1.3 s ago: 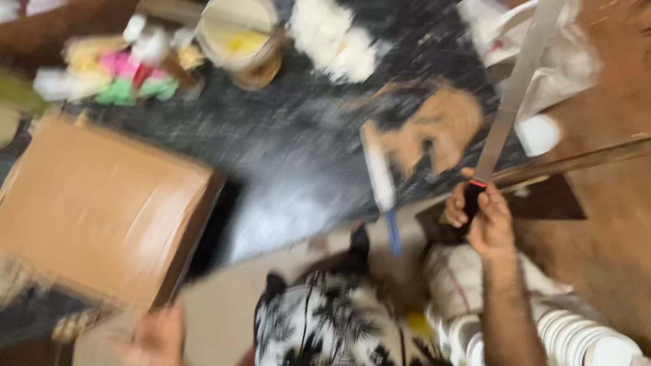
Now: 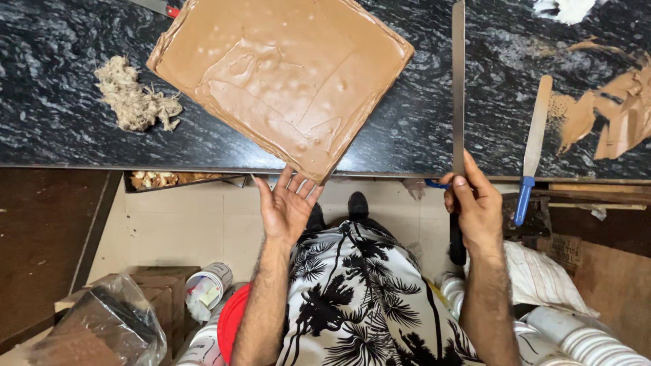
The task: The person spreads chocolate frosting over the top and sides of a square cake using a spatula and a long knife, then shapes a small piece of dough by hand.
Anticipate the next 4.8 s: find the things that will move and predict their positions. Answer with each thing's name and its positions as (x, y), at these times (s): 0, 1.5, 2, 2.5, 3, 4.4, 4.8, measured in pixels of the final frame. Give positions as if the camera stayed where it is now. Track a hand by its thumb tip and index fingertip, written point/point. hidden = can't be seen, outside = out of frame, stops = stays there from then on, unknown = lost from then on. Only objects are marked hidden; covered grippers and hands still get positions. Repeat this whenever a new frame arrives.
square chocolate-frosted cake: (283, 66) (325, 71) (325, 71) (325, 71) (316, 70) (326, 82) (320, 76)
long knife with black handle: (459, 127) (201, 175) (310, 156) (456, 131) (403, 141) (389, 128) (339, 166)
beige stringy rag: (135, 97) (251, 176) (138, 152) (116, 103) stops
left hand: (253, 181)/(296, 159) (240, 186)/(239, 175) (110, 153)/(121, 144) (249, 181)/(240, 158) (316, 196)/(307, 155) (225, 168)/(267, 148) (264, 176)/(297, 161)
right hand: (454, 179)/(460, 149) (250, 200)/(241, 188) (271, 252)/(277, 253) (453, 189)/(466, 161) (422, 188)/(422, 162) (411, 171)/(407, 147) (382, 200)/(372, 175)

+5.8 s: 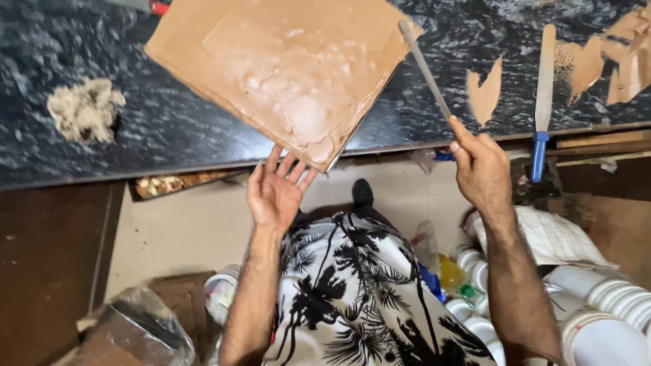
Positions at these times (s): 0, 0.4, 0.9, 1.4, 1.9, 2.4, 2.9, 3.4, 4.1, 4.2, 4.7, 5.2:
square chocolate-frosted cake: (290, 53) (286, 68) (297, 51) (284, 62) (269, 74) (275, 64) (269, 69) (263, 66) (264, 69) (264, 67) (269, 69) (273, 60)
long knife with black handle: (438, 97) (349, 147) (473, 123) (447, 89) (365, 113) (401, 124) (427, 132) (505, 32) (406, 22) (402, 25) (311, 87) hidden
left hand: (257, 166)/(284, 141) (295, 179)/(293, 146) (266, 164)/(284, 148) (187, 172)/(236, 147) (205, 177)/(245, 147) (218, 176)/(253, 150) (221, 177)/(246, 151) (209, 174)/(236, 146) (213, 170)/(235, 143) (216, 170)/(238, 143) (225, 172)/(247, 145) (213, 174)/(249, 143)
right hand: (453, 145)/(454, 118) (386, 188)/(377, 162) (463, 159)/(469, 134) (454, 143)/(461, 113) (394, 160)/(384, 133) (384, 171)/(377, 144) (436, 168)/(437, 140) (481, 103)/(478, 81) (431, 68)/(427, 42) (426, 70)/(420, 45) (354, 128)/(338, 105) (404, 171)/(399, 136)

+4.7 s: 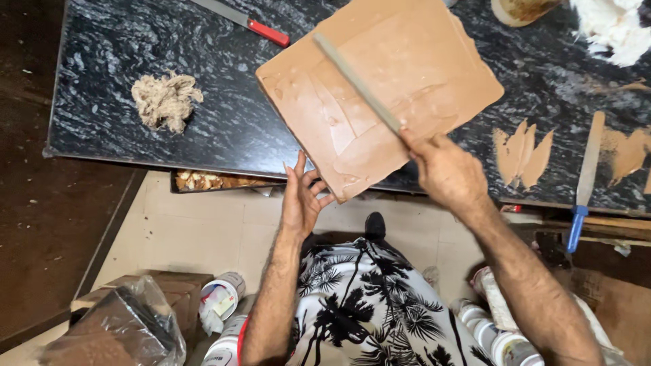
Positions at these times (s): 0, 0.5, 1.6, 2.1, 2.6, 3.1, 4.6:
square chocolate-frosted cake: (376, 87) (377, 83) (374, 81) (385, 83) (373, 85) (359, 87) (363, 77)
long knife with black handle: (384, 112) hidden (475, 104) (364, 179) (478, 126) (391, 171) (509, 173)
left hand: (285, 169)/(302, 151) (274, 169)/(305, 150) (281, 157)/(300, 141) (283, 160)/(313, 143) (281, 158)/(303, 142) (325, 181)/(341, 170) (276, 176)/(315, 165)
right hand: (416, 154)/(405, 132) (452, 202)/(452, 171) (487, 148)/(486, 125) (405, 210)/(394, 185) (490, 169)/(490, 147) (429, 212)/(421, 187) (494, 209)/(504, 185)

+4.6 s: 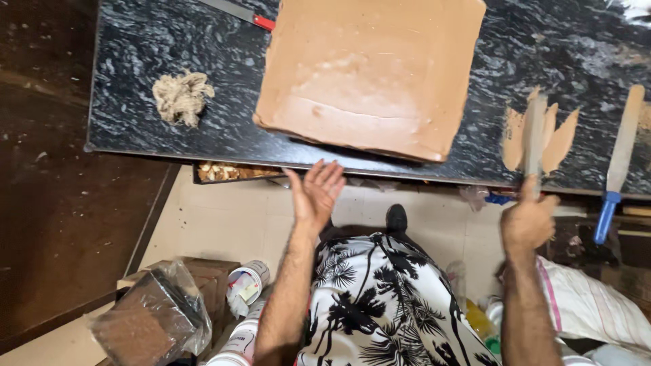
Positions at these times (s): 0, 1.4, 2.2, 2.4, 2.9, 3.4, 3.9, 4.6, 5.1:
square chocolate-frosted cake: (370, 69) (378, 89) (379, 74) (363, 68) (371, 68) (383, 73) (380, 75) (374, 78) (394, 79)
long knife with black handle: (533, 163) (481, 145) (496, 172) (483, 185) (606, 146) (361, 104) (376, 94) (480, 28) (351, 107)
left hand: (286, 171)/(326, 160) (298, 160)/(341, 152) (326, 159)/(342, 146) (333, 167)/(360, 158) (233, 152)/(276, 133) (290, 154)/(314, 141) (285, 159)/(313, 141) (283, 159)/(310, 142) (295, 161)/(319, 144)
right hand: (515, 201)/(527, 176) (484, 193)/(487, 167) (486, 204)/(498, 192) (479, 208)/(488, 180) (555, 191)/(588, 152) (399, 160)/(382, 130) (405, 135)/(381, 101) (493, 66)/(490, 42) (383, 142)/(367, 116)

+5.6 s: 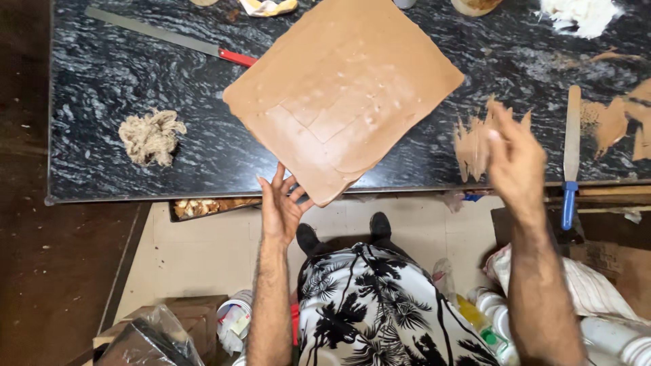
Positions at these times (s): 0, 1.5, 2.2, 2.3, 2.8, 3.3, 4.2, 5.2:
square chocolate-frosted cake: (342, 96) (347, 92) (337, 91) (340, 91) (348, 87) (337, 94) (339, 101) (325, 99)
long knife with black handle: hidden (351, 120) (465, 84) (457, 90) (347, 179) (464, 104) (473, 147) (440, 157)
left hand: (258, 179)/(284, 160) (264, 177)/(285, 159) (251, 174)/(282, 154) (252, 175)/(282, 155) (255, 177)/(286, 158) (252, 175)/(284, 156) (262, 199)/(303, 179) (302, 189)/(334, 178)
right hand: (486, 137)/(487, 108) (384, 152)/(370, 137) (475, 133)/(477, 108) (474, 131)/(473, 109) (385, 205)/(369, 185) (476, 148)/(477, 124) (476, 197)/(479, 174) (445, 200)/(445, 177)

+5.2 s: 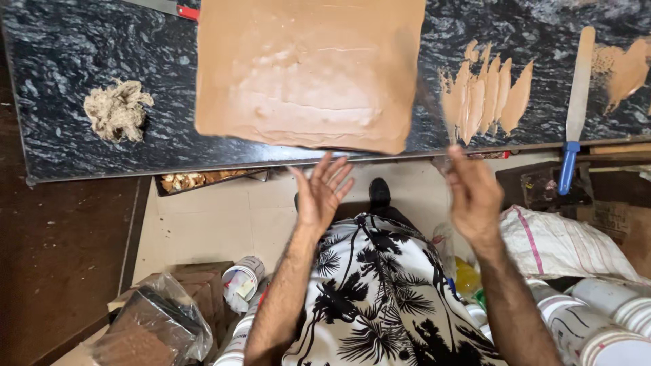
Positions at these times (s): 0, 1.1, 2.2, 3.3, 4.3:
square chocolate-frosted cake: (309, 63) (316, 72) (325, 60) (335, 51) (308, 62)
long knife with black handle: (441, 127) (456, 125) (348, 124) (522, 137) (628, 109)
left hand: (289, 168)/(327, 152) (270, 174)/(309, 154) (210, 143)/(247, 106) (275, 182)/(313, 162) (229, 185)/(256, 152)
right hand: (446, 175)/(446, 151) (445, 175)/(444, 153) (404, 135)/(356, 130) (509, 169)/(520, 153) (611, 142)/(632, 114)

